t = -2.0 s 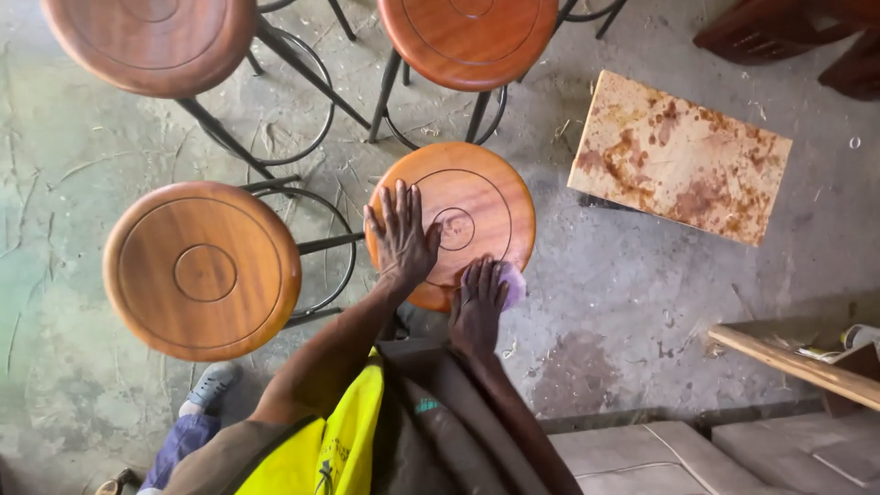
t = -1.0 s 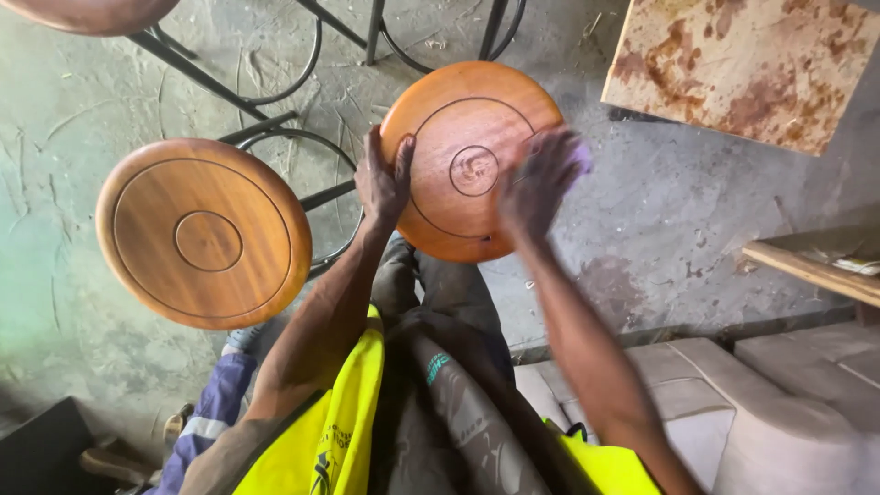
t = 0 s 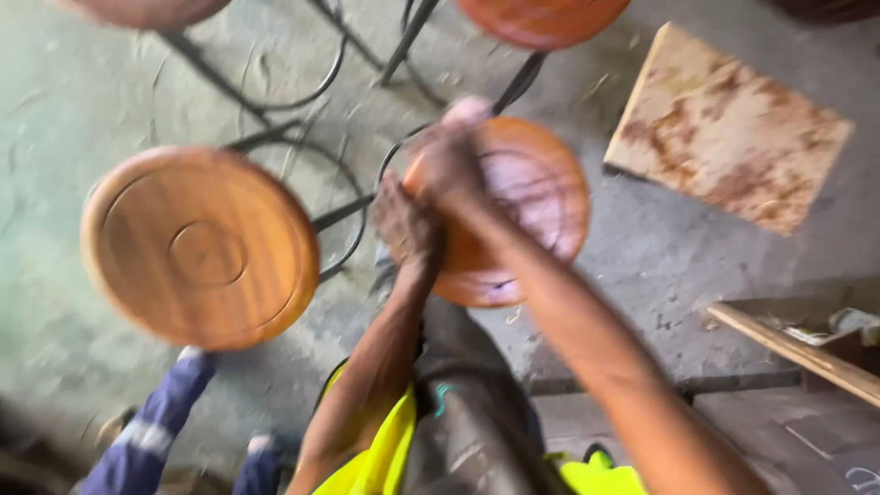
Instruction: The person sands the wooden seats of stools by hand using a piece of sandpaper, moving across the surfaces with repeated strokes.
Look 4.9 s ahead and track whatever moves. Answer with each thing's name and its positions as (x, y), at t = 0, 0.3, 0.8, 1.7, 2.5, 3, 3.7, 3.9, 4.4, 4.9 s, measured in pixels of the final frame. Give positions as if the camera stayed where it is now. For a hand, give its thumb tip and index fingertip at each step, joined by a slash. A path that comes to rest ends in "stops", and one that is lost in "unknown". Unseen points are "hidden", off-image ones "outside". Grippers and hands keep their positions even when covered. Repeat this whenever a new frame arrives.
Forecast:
worn purple sandpaper piece: (463, 118) (564, 112) (547, 187) (514, 144) (432, 135) (396, 203) (546, 168) (554, 205) (557, 249) (526, 291)
left hand: (423, 212)/(392, 185) (455, 174)/(430, 153) (387, 210)/(369, 196) (385, 228)/(373, 203) (348, 252)/(379, 237) (326, 224)/(328, 207) (430, 193)/(379, 172) (423, 193)/(375, 175) (427, 192)/(379, 172) (432, 195)/(383, 173)
right hand: (416, 180)/(429, 167) (525, 135)/(522, 144) (482, 204)/(508, 174) (460, 175)/(474, 136) (387, 183)/(388, 147) (378, 232)/(390, 221) (495, 180)/(525, 155) (516, 201)/(541, 190) (535, 251)/(566, 241) (470, 313)/(498, 280)

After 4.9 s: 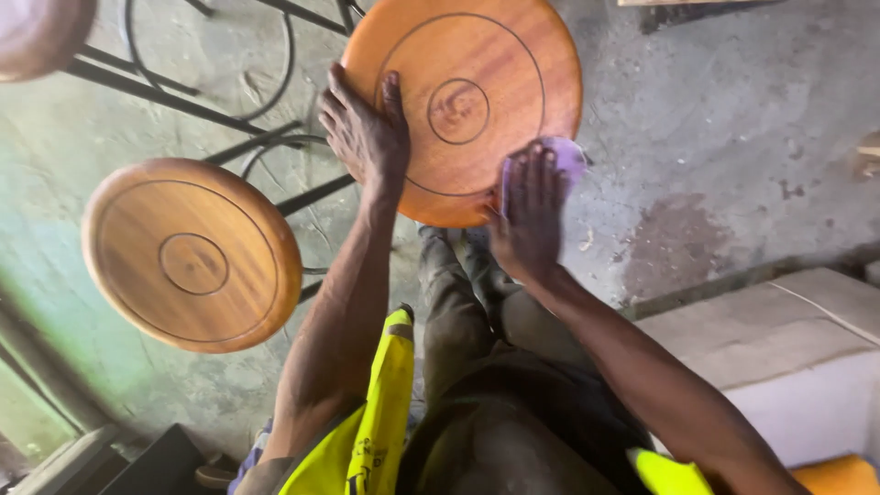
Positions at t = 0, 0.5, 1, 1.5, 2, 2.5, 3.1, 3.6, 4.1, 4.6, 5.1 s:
worn purple sandpaper piece: (546, 170) (527, 63) (516, 16) (452, 113) outside outside (573, 58) (501, 243) (464, 278) (415, 211) (388, 183)
left hand: (393, 76)/(334, 70) (387, 81)/(330, 72) (390, 87)/(330, 71) (379, 88)/(329, 71) (364, 108)/(335, 86) (357, 106)/(330, 92) (394, 96)/(334, 79) (392, 118)/(346, 99) (454, 262)/(457, 261) (443, 212)/(403, 191) (415, 174)/(371, 159)
right hand: (479, 214)/(506, 166) (465, 120)/(486, 57) (438, 80)/(465, 16) (430, 134)/(426, 90) (392, 45)/(392, 39) (377, 43)/(376, 37) (541, 69)/(555, 52) (535, 229)/(522, 249) (472, 255)/(465, 254) (474, 114)/(463, 83) (477, 117)/(464, 82)

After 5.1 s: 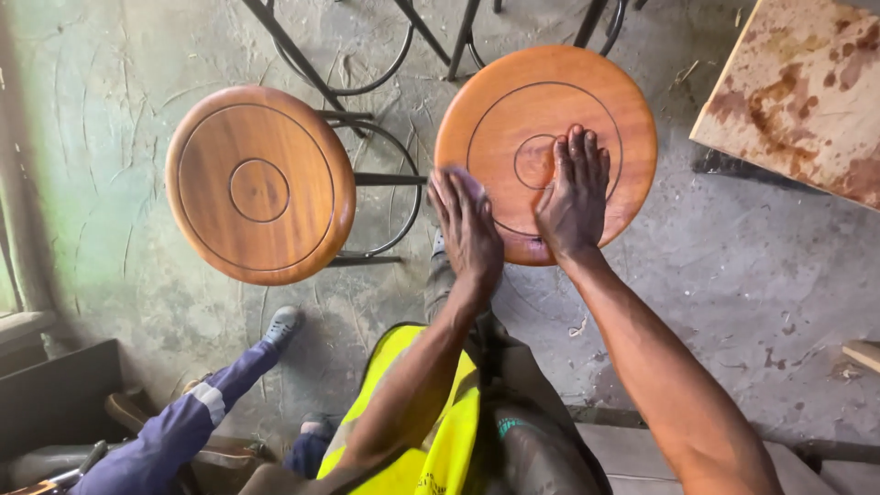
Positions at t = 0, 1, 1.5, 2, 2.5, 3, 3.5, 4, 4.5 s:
worn purple sandpaper piece: (461, 190) (491, 248) (522, 157) (558, 50) (585, 41) (541, 134) (457, 161) (496, 130) (487, 123)
left hand: (485, 192)/(456, 163) (510, 238)/(467, 233) (503, 91)/(494, 61) (587, 59)/(592, 51) (573, 71)/(615, 48) (556, 173)/(569, 132) (479, 191)/(496, 155) (500, 173)/(519, 125) (489, 158)/(515, 116)
right hand: (558, 167)/(561, 136) (561, 172)/(561, 138) (597, 175)/(612, 141) (592, 186)/(613, 141) (639, 186)/(673, 161) (642, 171)/(655, 150) (611, 165)/(603, 136) stops

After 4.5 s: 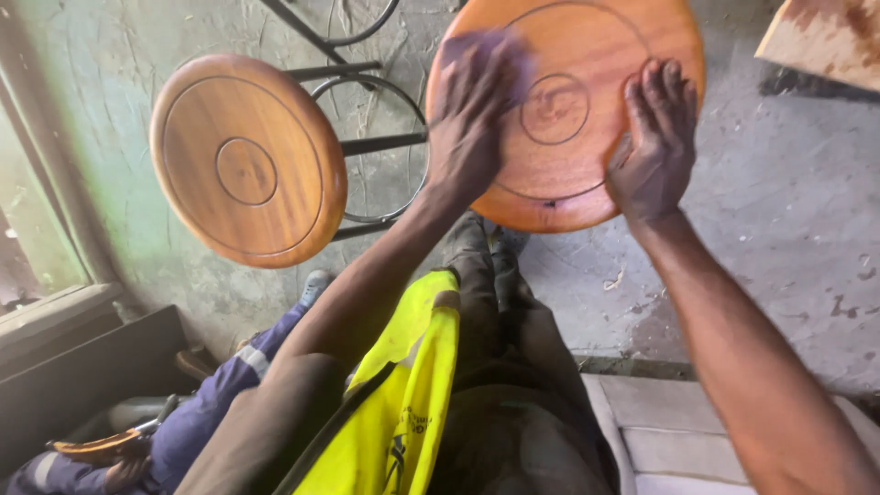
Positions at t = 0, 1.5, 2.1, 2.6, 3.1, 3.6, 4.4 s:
worn purple sandpaper piece: (485, 67) (443, 77) (567, 151) (526, 200) (485, 205) (466, 200) (438, 201)
left hand: (491, 112)/(519, 55) (489, 103)/(480, 57) (568, 207)/(605, 161) (536, 263)/(567, 227) (509, 249)/(527, 224) (487, 236)/(502, 207) (463, 228)/(461, 188)
right hand: (641, 112)/(630, 73) (645, 115)/(630, 73) (649, 116)/(631, 74) (643, 118)/(623, 81) (637, 120)/(625, 82) (637, 157)/(615, 130) (508, 215)/(532, 182)

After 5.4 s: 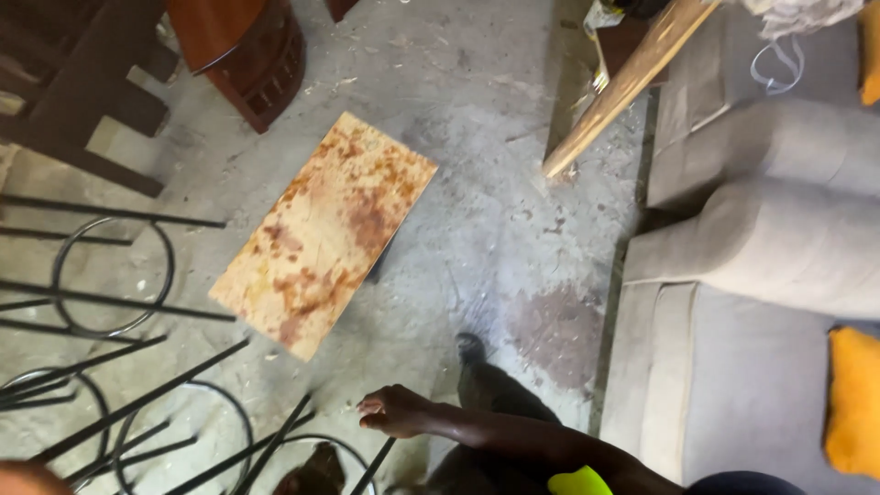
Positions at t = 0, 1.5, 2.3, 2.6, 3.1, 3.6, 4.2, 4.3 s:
folded rectangular gray-purple sandpaper: hidden (637, 46) (637, 46) (637, 46) (656, 6) outside outside outside
left hand: (333, 432)/(338, 422) outside outside outside outside outside outside outside
right hand: (361, 421)/(357, 406) outside outside outside/(647, 2) (644, 18)/(646, 29) outside outside outside

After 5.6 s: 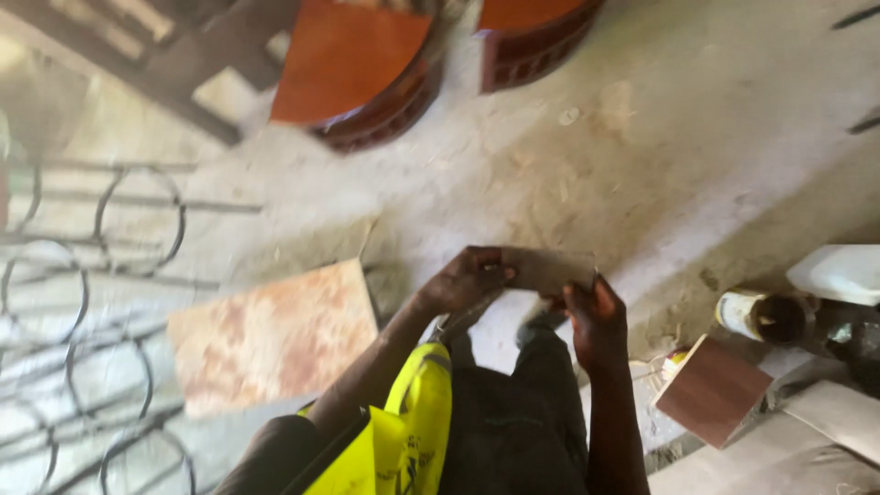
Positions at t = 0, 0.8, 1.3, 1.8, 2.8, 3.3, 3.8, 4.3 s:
worn purple sandpaper piece: (461, 313) outside outside outside hidden hidden hidden hidden
folded rectangular gray-purple sandpaper: (547, 271) (305, 446) (271, 466) outside outside outside outside outside
left hand: (513, 273)/(521, 270) (280, 451)/(283, 461) (237, 478)/(243, 461) outside outside outside outside outside
right hand: (567, 287)/(564, 277) (319, 458)/(316, 425) (275, 494)/(274, 468) outside outside outside outside outside

